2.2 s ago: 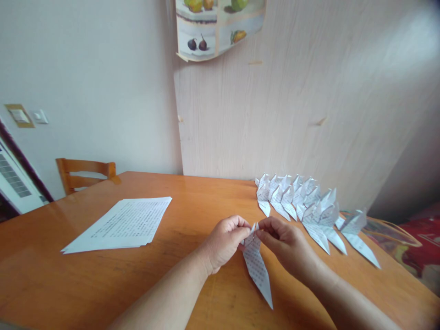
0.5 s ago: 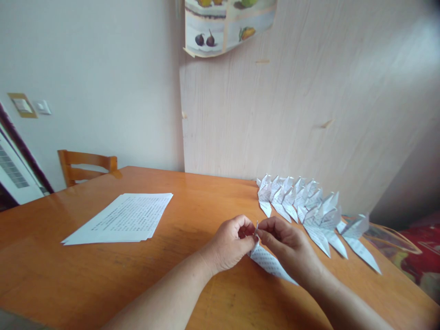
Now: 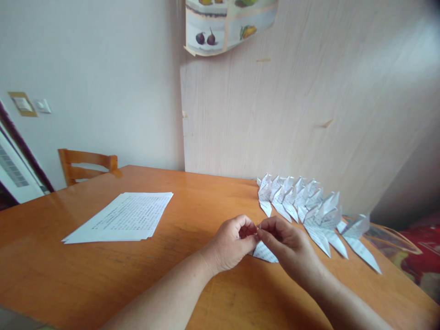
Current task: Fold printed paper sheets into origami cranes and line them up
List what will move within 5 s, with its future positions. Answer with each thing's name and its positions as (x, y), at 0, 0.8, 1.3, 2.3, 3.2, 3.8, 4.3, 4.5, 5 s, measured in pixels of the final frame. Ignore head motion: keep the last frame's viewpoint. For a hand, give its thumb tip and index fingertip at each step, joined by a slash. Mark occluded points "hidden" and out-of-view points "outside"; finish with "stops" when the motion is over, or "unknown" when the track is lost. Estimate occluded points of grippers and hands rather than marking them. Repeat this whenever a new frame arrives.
printed paper origami crane: (263, 252) (262, 255) (262, 256) (256, 256) (256, 262) (254, 260) (251, 262) stops
left hand: (264, 237)/(256, 237) (259, 234)/(253, 241) (258, 234)/(253, 241) (255, 232)/(254, 237) (257, 229)/(257, 233) (253, 225)/(250, 232) (255, 227)/(252, 235) (256, 228)/(253, 236) (252, 229)/(254, 230)
right hand: (260, 232)/(260, 234) (262, 234)/(260, 236) (264, 234)/(262, 238) (262, 241)/(258, 247) (261, 229)/(260, 234) (262, 232)/(261, 237) (260, 233)/(259, 233) (258, 234)/(257, 237) (258, 235)/(258, 237)

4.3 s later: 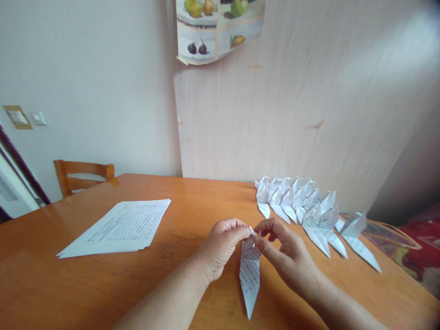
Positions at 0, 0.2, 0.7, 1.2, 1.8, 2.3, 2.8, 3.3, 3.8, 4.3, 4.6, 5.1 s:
printed paper origami crane: (250, 268) (250, 268) (248, 268) (252, 268) (251, 270) (250, 269) (255, 272) (253, 277) (248, 271) (260, 274) (261, 272) (260, 253)
left hand: (252, 231)/(250, 239) (253, 232)/(250, 240) (250, 233)/(252, 234) (249, 232)/(249, 239) (252, 232)/(250, 239) (251, 233)/(251, 240) (250, 232)/(251, 238) (250, 238)/(259, 236) (250, 239)/(254, 237) (253, 236)/(253, 234) (253, 238)/(256, 234) (248, 235)/(250, 236)
right hand: (258, 237)/(257, 237) (256, 238)/(255, 241) (256, 239)/(256, 242) (257, 241)/(255, 243) (258, 241)/(258, 244) (256, 240)/(257, 244) (257, 242)/(257, 245) (257, 242)/(258, 244) (256, 240)/(259, 246) (255, 236)/(255, 241) (255, 233)/(257, 240) (259, 234)/(260, 239)

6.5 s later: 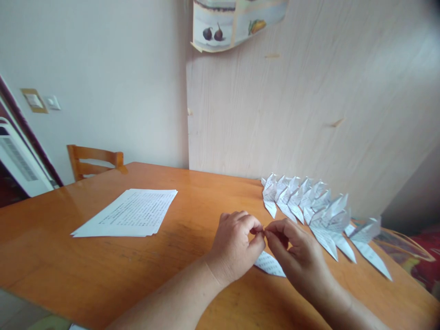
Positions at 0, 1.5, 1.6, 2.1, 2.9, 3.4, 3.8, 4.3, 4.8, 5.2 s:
printed paper origami crane: (267, 262) (269, 262) (268, 262) (267, 261) (266, 263) (265, 260) (266, 261) (267, 263) (264, 271) (259, 261)
left hand: (259, 235)/(260, 237) (259, 235)/(261, 238) (259, 235)/(261, 238) (259, 235)/(261, 239) (259, 233)/(261, 237) (258, 231)/(261, 236) (260, 234)/(263, 236) (260, 235)/(263, 236) (264, 234)/(262, 240) (264, 227)/(264, 232)
right hand: (269, 234)/(268, 238) (266, 230)/(268, 239) (267, 231)/(267, 239) (269, 235)/(270, 242) (270, 233)/(268, 237) (264, 230)/(265, 238) (264, 231)/(266, 238) (266, 232)/(265, 233) (268, 228)/(268, 236) (274, 221)/(271, 219)

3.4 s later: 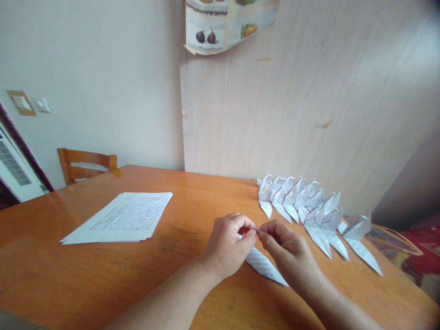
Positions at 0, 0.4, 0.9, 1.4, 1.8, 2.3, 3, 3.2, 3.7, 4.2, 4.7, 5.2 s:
printed paper origami crane: (260, 261) (261, 262) (262, 264) (259, 272) (254, 262) (246, 258) (251, 263) (259, 263) (263, 257) stops
right hand: (258, 231)/(260, 238) (259, 232)/(261, 238) (261, 232)/(260, 234) (262, 229)/(263, 236) (269, 222)/(266, 219) (258, 232)/(256, 229) (258, 235)/(257, 240) (259, 231)/(257, 237) (262, 232)/(261, 236) (260, 234)/(258, 237) (263, 236)/(261, 236) (263, 236)/(262, 237)

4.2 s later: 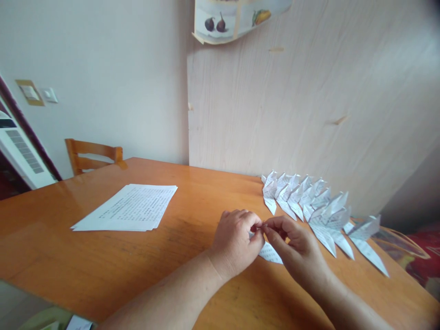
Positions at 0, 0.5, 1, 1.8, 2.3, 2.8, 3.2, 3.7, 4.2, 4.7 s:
right hand: (266, 229)/(263, 232) (268, 231)/(266, 231) (269, 232)/(268, 232) (270, 236)/(262, 232) (269, 237)/(261, 232) (268, 237)/(259, 230) (276, 233)/(269, 230) (270, 233)/(266, 238) (268, 231)/(266, 237) (270, 229)/(268, 235)

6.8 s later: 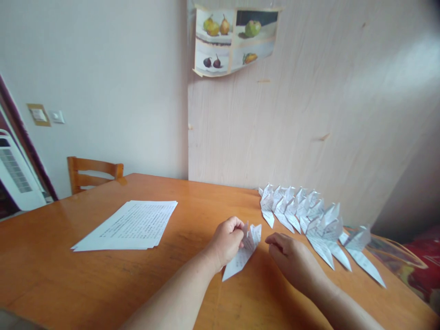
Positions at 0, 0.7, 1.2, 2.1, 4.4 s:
printed paper origami crane: (243, 251) (246, 257) (244, 265) (245, 268) (257, 252)
left hand: (242, 237)/(246, 236) (252, 237)/(252, 237) (256, 235)/(253, 239) (261, 234)/(256, 241) (251, 244)/(254, 243)
right hand: (274, 247)/(266, 248) (272, 245)/(267, 250) (268, 240)/(265, 240) (269, 242)/(263, 236) (349, 209)/(345, 215)

